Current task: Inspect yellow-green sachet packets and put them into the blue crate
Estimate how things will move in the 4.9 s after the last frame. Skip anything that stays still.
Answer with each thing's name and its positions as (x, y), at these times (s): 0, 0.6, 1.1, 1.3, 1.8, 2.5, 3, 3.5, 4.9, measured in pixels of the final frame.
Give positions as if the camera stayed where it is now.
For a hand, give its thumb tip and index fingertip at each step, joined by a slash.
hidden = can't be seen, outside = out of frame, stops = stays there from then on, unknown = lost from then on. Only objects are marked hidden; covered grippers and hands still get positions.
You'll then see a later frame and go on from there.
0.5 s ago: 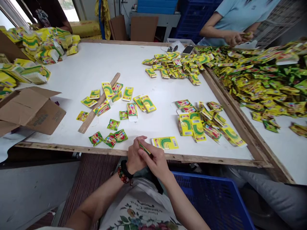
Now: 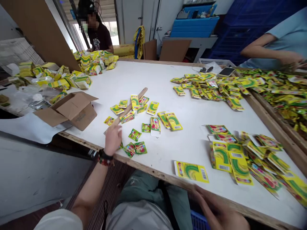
small yellow sachet: (109, 120) (120, 125) (155, 147) (159, 150) (167, 145) (169, 158) hidden hidden hidden
small green sachet: (135, 135) (135, 135) (156, 146) (162, 149) (165, 144) (166, 156) hidden hidden hidden
yellow-green packet with red print: (128, 118) (128, 118) (128, 118) (128, 118) (151, 147) (159, 167) (159, 165) (164, 168) outside
left hand: (120, 130)/(122, 128) (121, 129)/(119, 127) (149, 137)/(146, 134) (132, 119)/(131, 113) (156, 151)/(154, 136) (166, 169)/(159, 154) (166, 165)/(160, 151) (172, 174)/(164, 156) unknown
right hand: (186, 185)/(181, 178) (134, 136)/(130, 137) (156, 144)/(156, 142) (163, 149)/(164, 146) (175, 145)/(170, 141) (170, 155)/(167, 150) (166, 163)/(159, 154) (166, 167)/(164, 155) (302, 178)/(286, 166)

